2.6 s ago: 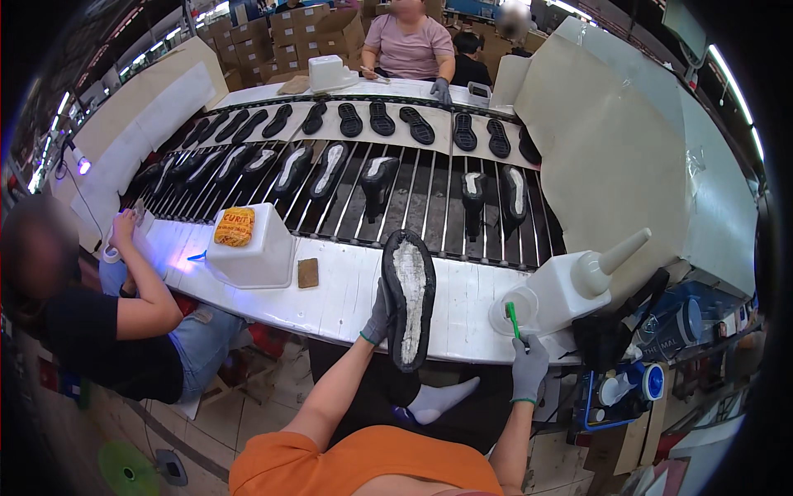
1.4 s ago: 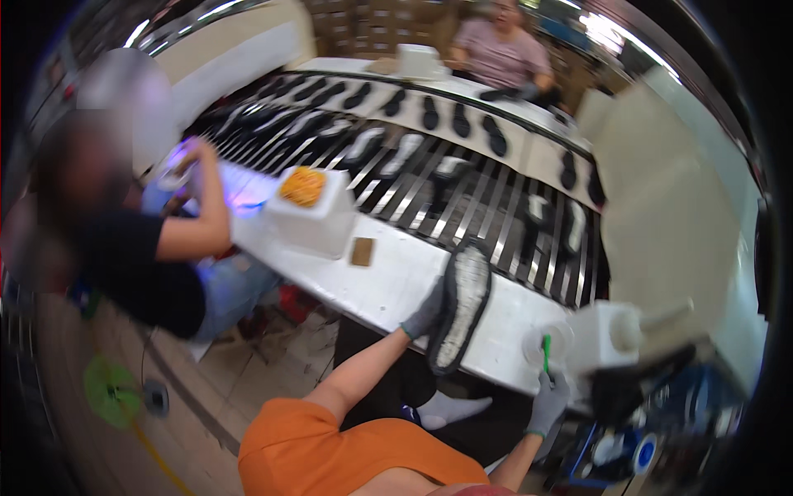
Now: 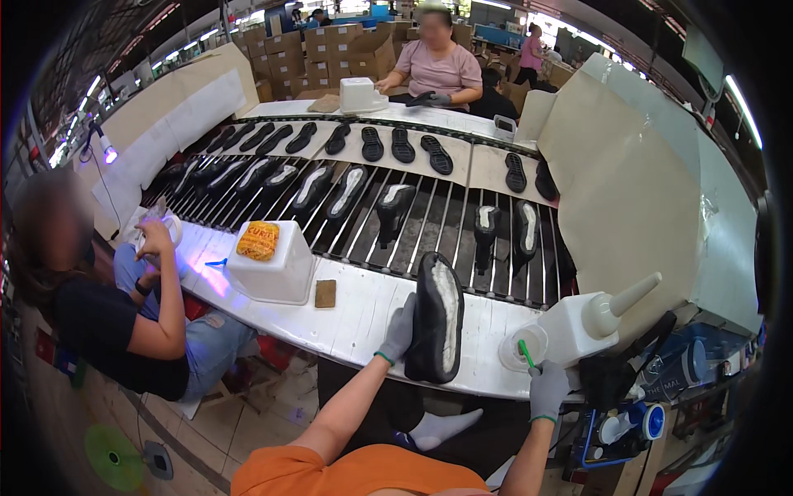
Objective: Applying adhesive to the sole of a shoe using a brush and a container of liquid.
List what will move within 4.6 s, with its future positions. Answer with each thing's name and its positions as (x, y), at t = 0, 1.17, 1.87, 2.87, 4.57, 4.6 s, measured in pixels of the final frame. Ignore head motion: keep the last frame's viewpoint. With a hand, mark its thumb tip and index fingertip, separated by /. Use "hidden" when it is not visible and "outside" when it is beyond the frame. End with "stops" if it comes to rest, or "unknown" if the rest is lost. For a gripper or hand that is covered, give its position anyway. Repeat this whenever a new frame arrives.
green brush: (527, 355) (524, 351) (530, 353) (527, 352) (509, 361) (512, 353)
black ankle boot: (435, 320) (430, 327) (430, 327) (430, 327) (479, 368) (480, 367)
left hand: (420, 309)/(412, 295) (296, 272)/(296, 262) (404, 312)/(406, 308) (404, 306)/(407, 302) (473, 346)/(480, 345) (473, 346)/(481, 346)

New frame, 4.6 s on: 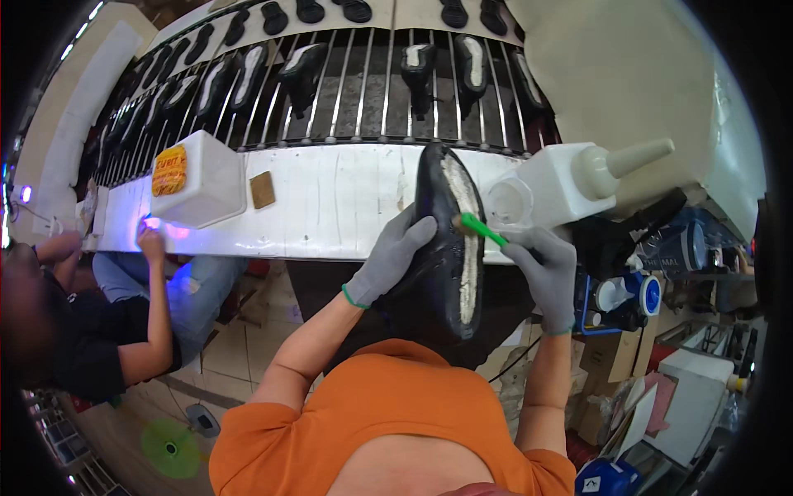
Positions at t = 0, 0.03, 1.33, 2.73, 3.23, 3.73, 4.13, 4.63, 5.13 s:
green brush: (483, 231) (486, 220) (476, 257) (505, 187) (498, 185) (477, 279) (477, 275) (474, 296) (478, 303)
black ankle boot: (444, 246) (445, 246) (436, 239) (457, 245) (451, 257) (442, 251) (437, 246) (435, 249) (431, 284)
left hand: (431, 218)/(444, 212) (430, 219)/(445, 214) (417, 208)/(433, 204) (452, 272)/(450, 194) (450, 255)/(455, 214) (440, 233)/(447, 218) (433, 215)/(439, 207) (434, 206)/(443, 213) (451, 231)/(465, 254)
right hand: (510, 249)/(511, 236) (512, 242)/(513, 229) (505, 269)/(503, 256) (529, 210)/(529, 200) (529, 208)/(526, 192) (510, 281)/(507, 264) (510, 284)/(507, 269) (503, 294)/(500, 277) (504, 298)/(496, 282)

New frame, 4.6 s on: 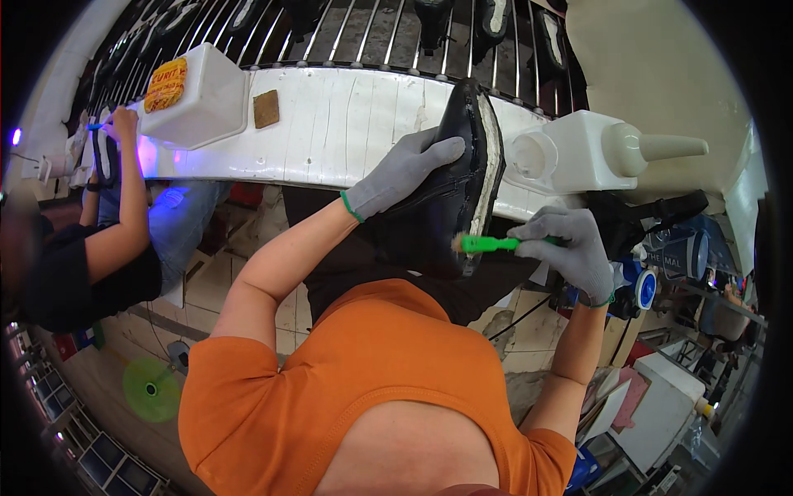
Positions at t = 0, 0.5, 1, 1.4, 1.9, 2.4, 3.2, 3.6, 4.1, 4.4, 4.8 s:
green brush: (488, 244) (491, 253) (491, 235) (500, 252) (492, 236) (496, 219) (526, 237) (484, 201) (487, 172) (491, 181) (494, 181)
black ankle boot: (454, 186) (441, 225) (440, 256) (441, 265) (434, 241) (440, 215) (440, 187) (369, 130) (373, 106) (344, 25) outside
left hand: (459, 140)/(464, 153) (469, 173)/(478, 201) (486, 278)/(498, 266) (468, 296)/(509, 271) (483, 248)/(509, 220) (469, 155)/(488, 179) (464, 192)/(489, 177) (384, 125)/(355, 95) (367, 167)/(348, 91) (352, 46)/(346, 25) outside
right hand: (520, 247)/(518, 229) (520, 252)/(514, 233) (514, 235)/(510, 220) (524, 247)/(516, 228) (515, 241)/(511, 217) (525, 234)/(523, 219) (537, 237)/(532, 224) (483, 214)/(476, 215) (486, 183)/(470, 188) (491, 186)/(477, 191) (488, 185)/(476, 191)

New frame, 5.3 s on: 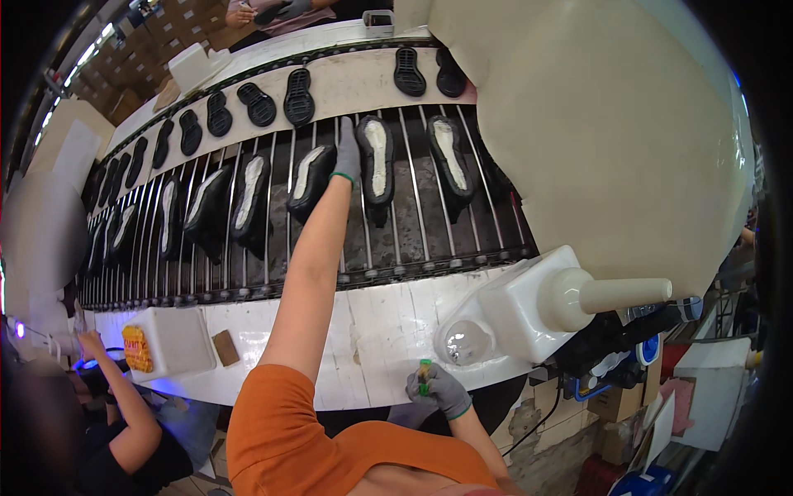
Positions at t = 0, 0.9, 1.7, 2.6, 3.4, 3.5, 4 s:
green brush: (424, 378) (431, 357) (476, 340) (404, 429) (422, 376) (420, 416) (407, 439)
black ankle boot: (375, 165) (268, 282) (350, 419) (388, 415) (397, 412) (395, 414) (391, 417)
left hand: (334, 115)/(347, 118) (188, 294)/(212, 238) (385, 435)/(361, 405) (404, 425)/(356, 422) (394, 417)/(370, 419) (393, 419)/(368, 422) (393, 426)/(364, 427)
right hand: (420, 390)/(407, 391) (442, 379)/(432, 372) (489, 365)/(486, 362) (427, 444)/(420, 431) (449, 397)/(447, 387) (441, 425)/(437, 414) (433, 444)/(431, 434)

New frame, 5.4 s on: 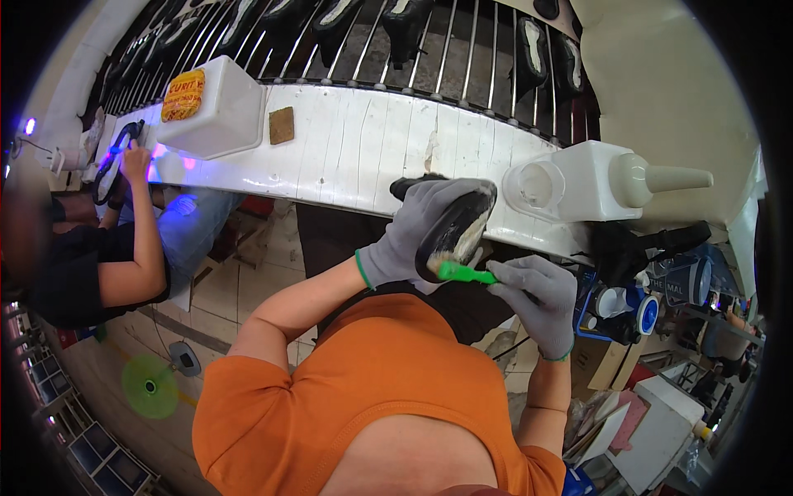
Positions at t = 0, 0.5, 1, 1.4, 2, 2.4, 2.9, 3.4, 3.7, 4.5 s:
green brush: (466, 273) (502, 229) (502, 210) (503, 205) (554, 200) (537, 200) (516, 212) (507, 205) (508, 177) (512, 159)
black ankle boot: (455, 226) (463, 228) (477, 195) (478, 194) (433, 152) (402, 182) (451, 189) (459, 200) (456, 213) (460, 215)
left hand: (473, 257)/(477, 189) (470, 261)/(497, 198) (447, 240)/(477, 206) (448, 236)/(480, 202) (424, 185)/(436, 152) (375, 142)/(417, 148) (431, 150)/(452, 163) (453, 165)/(462, 165) (463, 193)/(464, 173) (465, 202)/(468, 182)
right hand: (493, 289)/(495, 268) (523, 253)/(526, 232) (541, 229)/(542, 208) (552, 220)/(554, 197) (561, 222)/(567, 214) (546, 224)/(548, 216) (538, 241)/(532, 221) (529, 235)/(528, 212) (533, 208)/(532, 186) (544, 181)/(537, 165)

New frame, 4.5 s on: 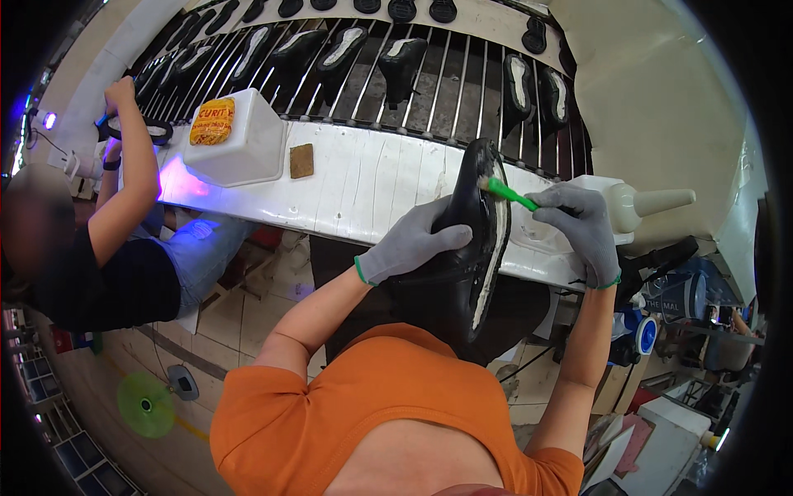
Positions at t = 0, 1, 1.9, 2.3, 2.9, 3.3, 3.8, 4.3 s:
green brush: (511, 195) (490, 267) (487, 287) (483, 271) (485, 276) (484, 261) (532, 200) (505, 226)
black ankle boot: (465, 246) (451, 232) (435, 288) (440, 299) (436, 293) (438, 282) (437, 215) (435, 197)
left hand: (469, 233)/(471, 216) (450, 193)/(456, 203) (473, 238)/(490, 265) (480, 292)/(487, 292) (471, 320)/(487, 294) (480, 276)/(491, 270) (450, 184)/(442, 185) (418, 253)/(429, 182)
right hand: (538, 212)/(532, 198) (520, 275)/(514, 254) (511, 287)/(503, 267) (507, 271)/(499, 252) (512, 279)/(502, 260) (511, 271)/(502, 253) (540, 232)/(539, 222) (509, 248)/(502, 248)

